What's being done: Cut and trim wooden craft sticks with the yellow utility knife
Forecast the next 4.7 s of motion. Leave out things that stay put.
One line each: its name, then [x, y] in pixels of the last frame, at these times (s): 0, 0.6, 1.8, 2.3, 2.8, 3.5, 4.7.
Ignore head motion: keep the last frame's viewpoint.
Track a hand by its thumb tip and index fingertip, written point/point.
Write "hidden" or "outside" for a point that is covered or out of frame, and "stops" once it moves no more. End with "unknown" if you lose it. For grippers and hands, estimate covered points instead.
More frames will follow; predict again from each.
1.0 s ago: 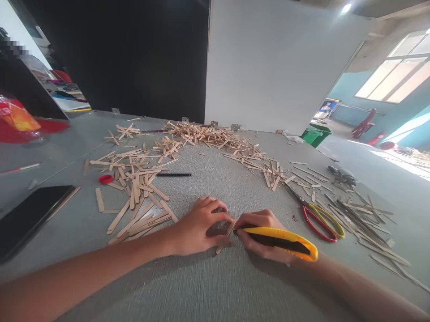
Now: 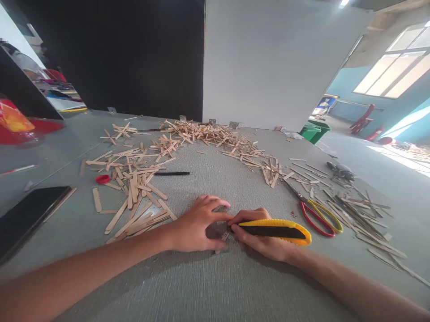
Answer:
yellow utility knife: [272, 231] [271, 238] [274, 236] [274, 241] [275, 240] [270, 240] hidden
right hand: [231, 228]/[231, 234] [229, 230]/[236, 240] [231, 225]/[239, 238] [231, 230]/[237, 240] [232, 229]/[242, 242] [229, 228]/[236, 237] unknown

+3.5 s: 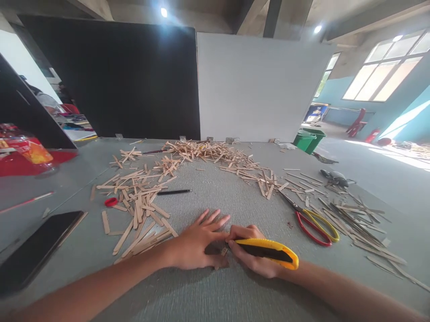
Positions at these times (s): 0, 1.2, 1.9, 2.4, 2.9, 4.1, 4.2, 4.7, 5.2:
wooden craft stick with a marked slot: [224, 250] [222, 251] [222, 251] [223, 249] [223, 249] [220, 244] [221, 242] [224, 250] [222, 248]
left hand: [229, 270]/[241, 235] [226, 272]/[239, 240] [227, 270]/[239, 242] [228, 266]/[241, 239] [226, 265]/[240, 239] [217, 249]/[235, 235] [220, 251]/[234, 234] [221, 250]/[232, 238] [223, 266]/[235, 233]

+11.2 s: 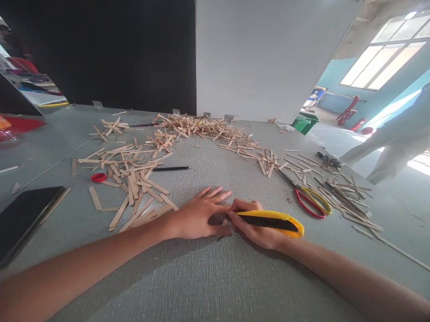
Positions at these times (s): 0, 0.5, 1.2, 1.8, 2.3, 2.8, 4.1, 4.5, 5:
yellow utility knife: [269, 222] [269, 223] [270, 220] [269, 222] [271, 217] [270, 222] [270, 220] [281, 226] [280, 222]
wooden craft stick with a marked slot: [225, 222] [226, 221] [225, 221] [226, 221] [225, 220] [224, 221] [224, 221] [221, 208] [228, 170]
left hand: [232, 235]/[241, 209] [231, 233]/[242, 211] [232, 235]/[241, 210] [230, 235]/[242, 212] [231, 235]/[242, 211] [231, 237]/[241, 211] [231, 237]/[239, 212] [216, 213]/[218, 214] [224, 177]/[224, 164]
right hand: [228, 213]/[234, 223] [229, 215]/[236, 226] [229, 210]/[237, 223] [228, 213]/[237, 226] [229, 212]/[239, 225] [228, 213]/[233, 222] [228, 213]/[236, 224] [242, 195]/[234, 201] [243, 193]/[235, 196]

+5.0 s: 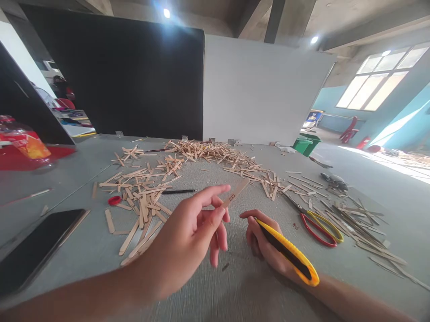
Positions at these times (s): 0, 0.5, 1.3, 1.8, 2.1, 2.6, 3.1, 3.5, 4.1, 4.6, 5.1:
yellow utility knife: [286, 250] [283, 250] [282, 234] [273, 233] [273, 235] [275, 247] [272, 234] [274, 237] [275, 238] [279, 246] [279, 248]
wooden craft stick with a marked slot: [232, 197] [235, 202] [235, 242] [234, 247] [234, 248] stops
left hand: [229, 204]/[229, 191] [237, 219]/[240, 202] [236, 254]/[224, 222] [239, 263]/[244, 237] [239, 263]/[244, 238] [236, 263]/[241, 239] [237, 266]/[243, 242] [237, 269]/[246, 237] [238, 268]/[244, 238] stops
right hand: [248, 218]/[241, 221] [247, 219]/[241, 220] [248, 219]/[248, 224] [242, 231]/[246, 243] [241, 231]/[245, 243] [239, 242]/[244, 253] [239, 237]/[249, 251] [240, 235]/[245, 250] [239, 234]/[245, 250] [237, 241]/[243, 251] [238, 240]/[248, 252]

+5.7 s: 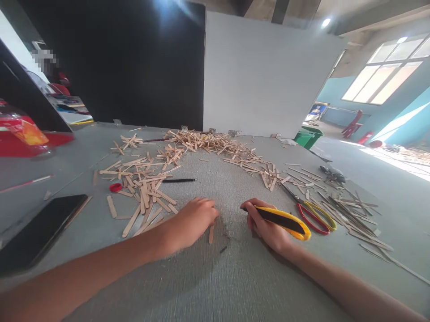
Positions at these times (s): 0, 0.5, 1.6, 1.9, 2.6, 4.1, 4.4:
yellow utility knife: [279, 220] [270, 229] [277, 239] [295, 260] [295, 255] [247, 223] [244, 223]
wooden craft stick with a marked slot: [212, 230] hidden [239, 208] [242, 213] [242, 216] [226, 216] [225, 215]
right hand: [245, 204]/[242, 211] [262, 211]/[259, 194] [276, 255]/[265, 219] [296, 272]/[279, 240] [298, 265]/[286, 233] [247, 224]/[246, 224] [258, 226]/[250, 231]

